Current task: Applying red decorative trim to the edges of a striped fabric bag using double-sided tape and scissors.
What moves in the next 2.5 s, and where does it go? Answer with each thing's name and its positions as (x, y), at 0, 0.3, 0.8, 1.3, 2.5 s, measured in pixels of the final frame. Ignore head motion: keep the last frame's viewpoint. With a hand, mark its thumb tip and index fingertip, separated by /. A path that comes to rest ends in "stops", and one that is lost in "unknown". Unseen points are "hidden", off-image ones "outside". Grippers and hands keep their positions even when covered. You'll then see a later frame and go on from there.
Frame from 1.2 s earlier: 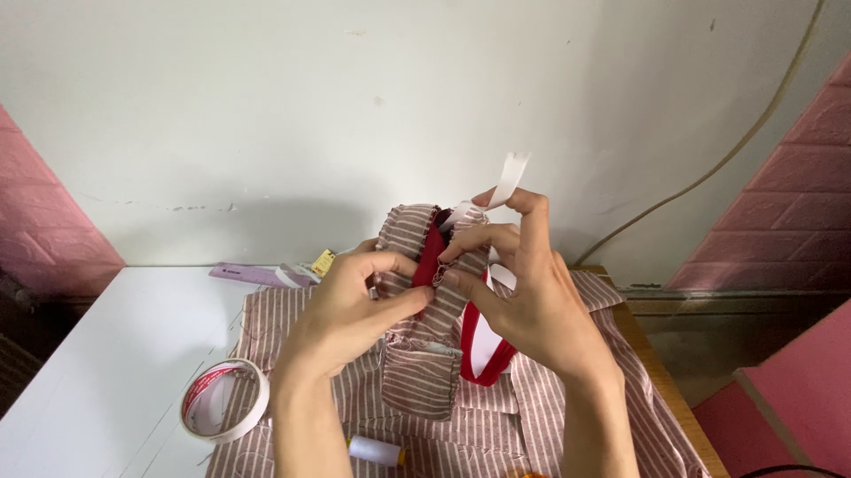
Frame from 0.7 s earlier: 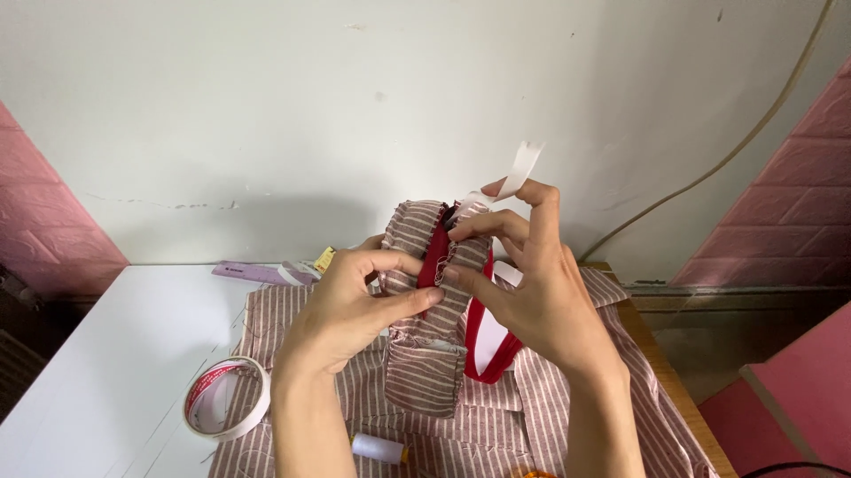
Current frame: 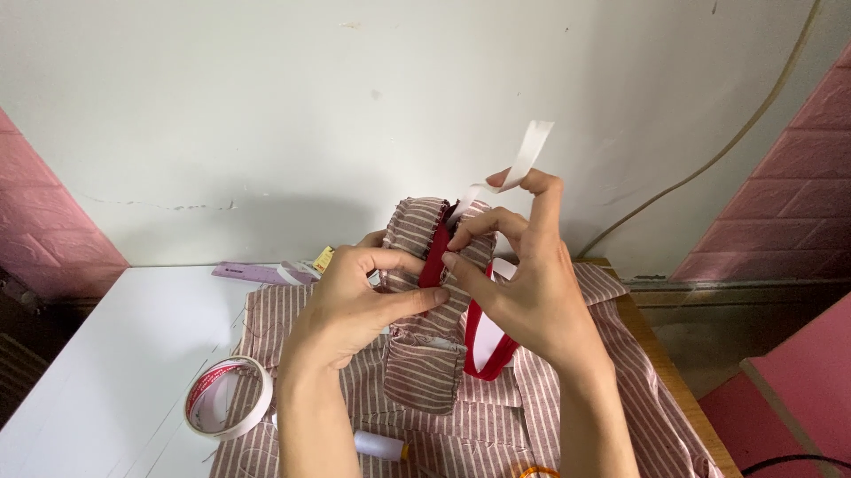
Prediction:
striped fabric bag: (428, 321) (430, 322) (432, 317) (427, 312) (450, 336)
white tape backing strip: (516, 173) (515, 177) (509, 181) (616, 158) (567, 189)
red fabric trim: (435, 259) (438, 260) (437, 253) (423, 250) (439, 314)
left hand: (451, 295)/(444, 276) (453, 297)/(450, 277) (442, 283)/(438, 275) (439, 287)/(433, 276) (411, 365)/(425, 321)
right hand: (452, 260)/(494, 198) (462, 259)/(498, 200) (466, 247)/(490, 202) (538, 198)/(587, 168) (510, 293)/(536, 213)

